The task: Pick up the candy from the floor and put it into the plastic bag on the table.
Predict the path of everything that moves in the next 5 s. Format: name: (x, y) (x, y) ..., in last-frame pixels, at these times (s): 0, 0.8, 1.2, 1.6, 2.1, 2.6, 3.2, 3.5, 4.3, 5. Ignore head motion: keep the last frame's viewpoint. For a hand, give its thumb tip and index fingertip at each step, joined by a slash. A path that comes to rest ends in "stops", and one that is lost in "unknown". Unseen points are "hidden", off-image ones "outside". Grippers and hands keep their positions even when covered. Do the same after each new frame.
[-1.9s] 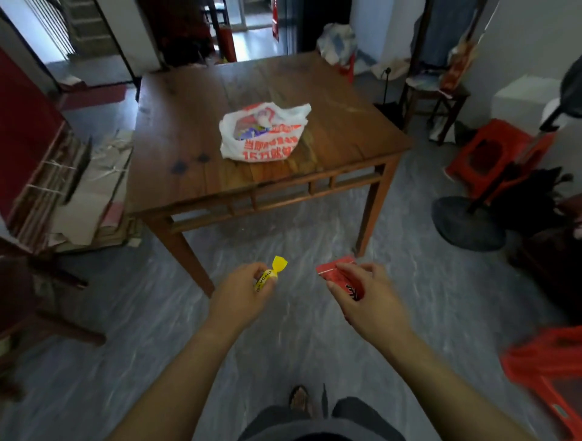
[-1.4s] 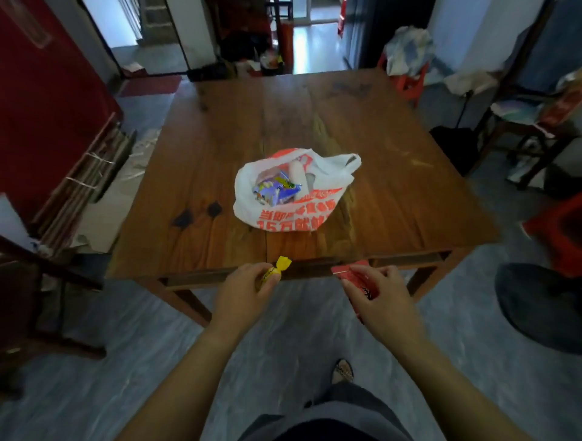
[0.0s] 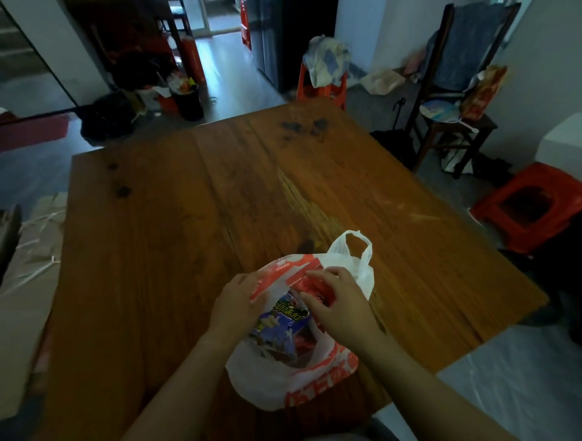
red candy packet: (314, 286) (290, 286) (299, 299) stops
white plastic bag with red print: (296, 332) (307, 326) (304, 330) (316, 323) stops
left hand: (266, 288)/(264, 272) (246, 270)/(251, 262) (268, 278)/(262, 260) (429, 386)/(409, 347) outside unknown
right hand: (302, 289)/(305, 267) (282, 290)/(286, 276) (311, 300)/(320, 274) (482, 432)/(497, 398) unknown

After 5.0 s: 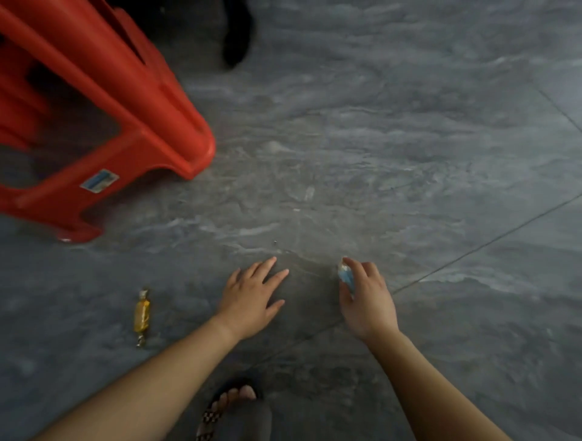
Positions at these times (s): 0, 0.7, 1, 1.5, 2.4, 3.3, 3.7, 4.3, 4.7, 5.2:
gold wrapped candy: (142, 316) (158, 281) (167, 263) hidden hidden hidden hidden hidden hidden hidden
light blue wrapped candy: (346, 276) (268, 271) (299, 246) hidden hidden hidden hidden hidden hidden hidden
left hand: (284, 298)/(287, 265) (157, 314)/(151, 293) (165, 267)/(166, 243) unknown
right hand: (343, 281)/(346, 256) (262, 280)/(256, 255) (289, 253)/(291, 225) unknown

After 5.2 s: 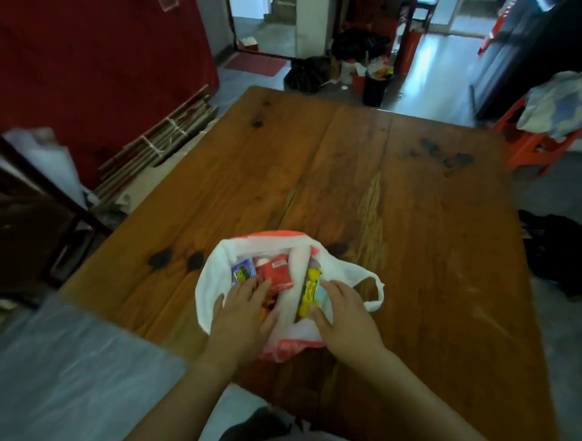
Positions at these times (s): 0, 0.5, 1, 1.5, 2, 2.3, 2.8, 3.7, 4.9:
left hand: (277, 305)/(268, 277) outside unknown
right hand: (311, 302)/(319, 275) outside/(220, 415) outside unknown

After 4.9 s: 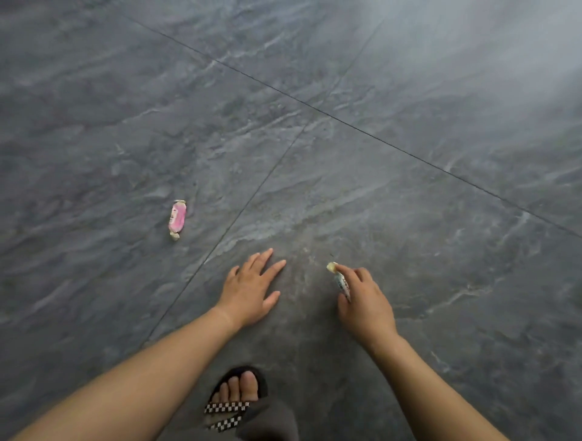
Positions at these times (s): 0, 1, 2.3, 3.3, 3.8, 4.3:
pink wrapped candy: (177, 218) (224, 243) hidden hidden hidden hidden
left hand: (280, 289)/(282, 256) (224, 250)/(225, 239) unknown
right hand: (343, 295)/(334, 264) (326, 291)/(322, 262) unknown

